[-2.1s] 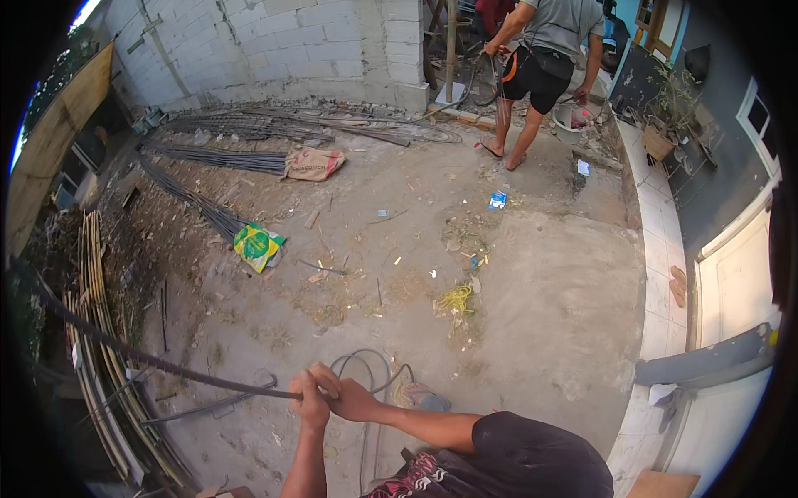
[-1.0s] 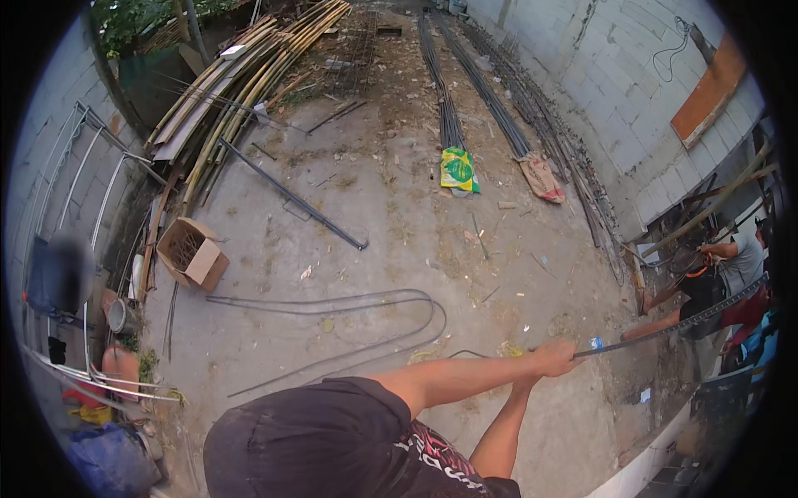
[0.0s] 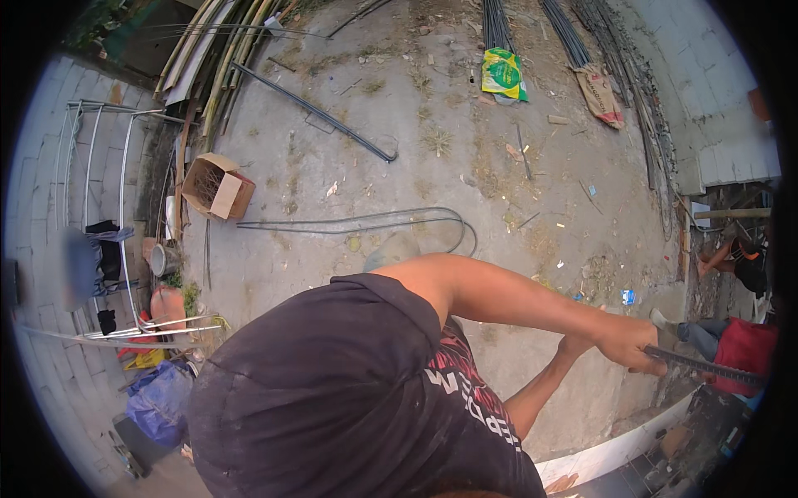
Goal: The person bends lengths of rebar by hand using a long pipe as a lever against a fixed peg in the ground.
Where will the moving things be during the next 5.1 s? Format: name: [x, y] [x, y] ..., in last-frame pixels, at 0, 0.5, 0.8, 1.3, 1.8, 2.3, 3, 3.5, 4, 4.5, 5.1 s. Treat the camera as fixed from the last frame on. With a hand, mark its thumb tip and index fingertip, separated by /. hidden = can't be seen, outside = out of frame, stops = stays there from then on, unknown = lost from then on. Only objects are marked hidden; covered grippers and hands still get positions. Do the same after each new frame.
long ribbed rebar: [661, 355] [565, 140] outside outside outside outside outside outside outside outside outside
left hand: [663, 372]/[632, 371] [654, 6]/[651, 66] outside outside outside outside outside outside outside outside outside
right hand: [592, 314]/[600, 309] [592, 114]/[594, 115] outside/[493, 4] [470, 5]/[477, 12] [474, 133]/[471, 144] [396, 87]/[394, 96] [384, 83]/[380, 92] [503, 64]/[500, 73] [490, 45]/[485, 55] [506, 20]/[500, 34] [477, 19]/[474, 32]

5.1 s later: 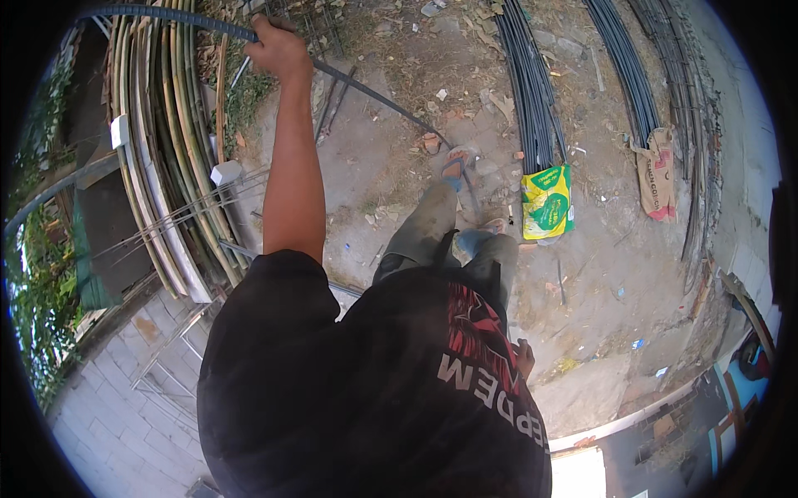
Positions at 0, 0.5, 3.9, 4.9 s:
long ribbed rebar: [399, 110] [374, 95] [361, 309] [499, 301]
steel pipe bending lever: [325, 110] [325, 110] [317, 246] [472, 184]
left hand: [254, 19]/[279, 29] [388, 124]/[418, 153] [310, 241]/[297, 224] [446, 190]/[440, 159]
right hand: [526, 339]/[520, 337] [583, 258]/[579, 246] [381, 288]/[392, 227] [373, 294]/[418, 218]

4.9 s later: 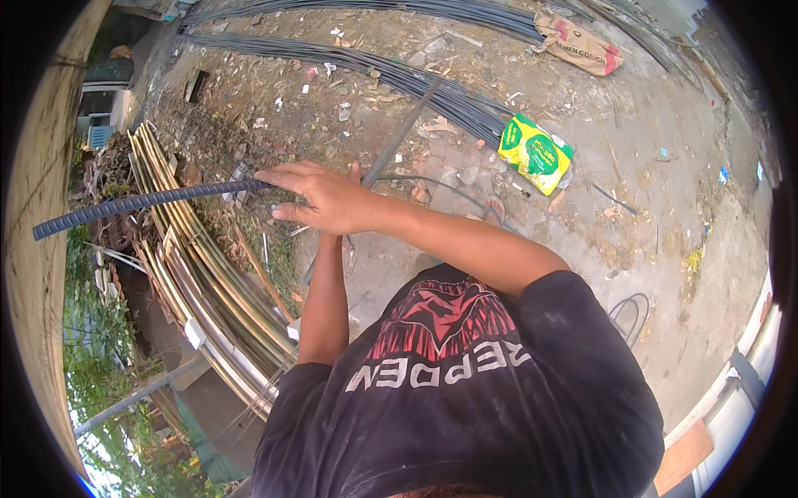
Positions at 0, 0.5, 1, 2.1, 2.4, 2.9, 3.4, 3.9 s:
long ribbed rebar: [399, 177] [371, 184] [347, 189] [346, 232] [347, 207] [390, 173] [413, 172] [467, 146]
steel pipe bending lever: [380, 162] [373, 197] [492, 150] [444, 203] [444, 197] [443, 205] [449, 202] [455, 198]
left hand: [360, 174]/[357, 169] [359, 178]/[356, 191] [120, 193]/[158, 167] [99, 224]/[143, 207] [94, 239]/[141, 218] [117, 231]/[149, 253] [99, 280]/[185, 270] [88, 201]/[192, 202]
right hand: [284, 208]/[274, 158] [388, 177]/[400, 177] [469, 127]/[468, 136] [517, 223]/[522, 203] [510, 219]/[520, 205] [493, 225]/[501, 215] [510, 215]/[513, 207] [519, 217]/[520, 206]

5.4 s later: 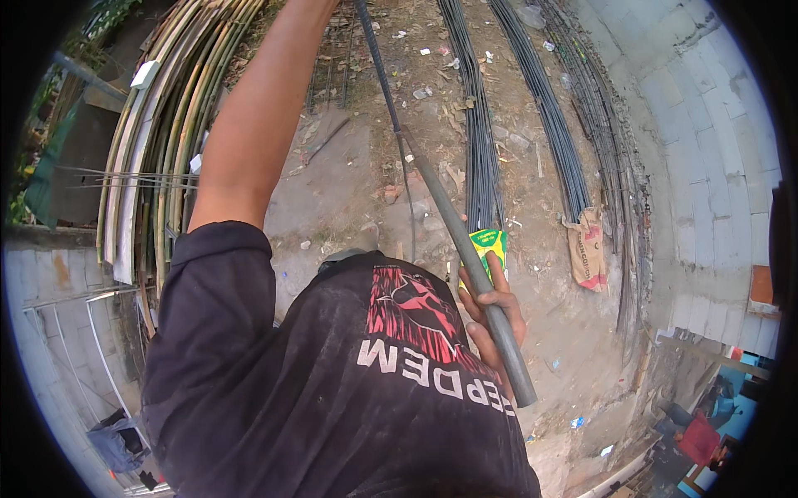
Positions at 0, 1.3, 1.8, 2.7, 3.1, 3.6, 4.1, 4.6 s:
long ribbed rebar: [395, 122] [415, 129] [427, 144] [450, 155] [451, 154] [452, 157] [440, 147] [466, 169]
steel pipe bending lever: [459, 237] [458, 244] [478, 298] [432, 219] [428, 216] [407, 221] [399, 198] [403, 197]
right hand: [486, 314]/[488, 291] [505, 314]/[494, 294] [485, 346]/[500, 322] [469, 296]/[475, 295] [474, 294]/[477, 295] [440, 296]/[443, 299] [430, 265]/[432, 267] [425, 256]/[426, 257]

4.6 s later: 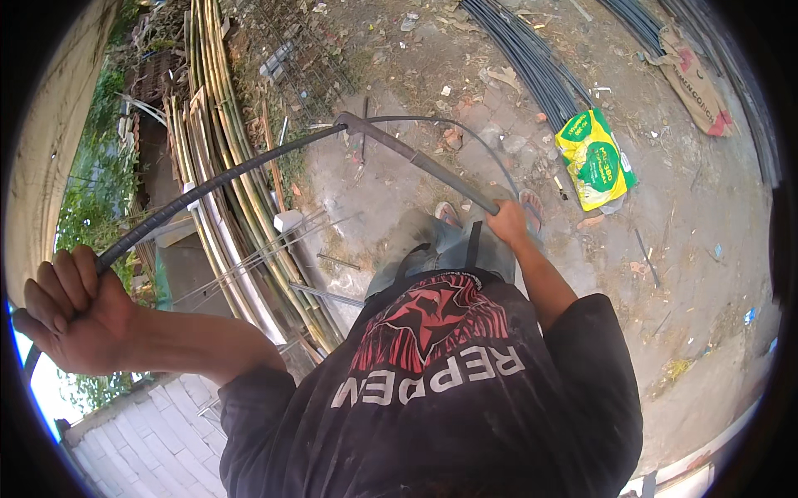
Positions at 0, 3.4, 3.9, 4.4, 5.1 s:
long ribbed rebar: [393, 118] hidden hidden hidden [387, 58]
steel pipe bending lever: [424, 162] [481, 150] [504, 169] [431, 231] [530, 219]
right hand: [488, 214]/[497, 210] [495, 184]/[502, 193] [473, 203]/[470, 217] [416, 244]/[400, 255] [507, 262]/[498, 267]

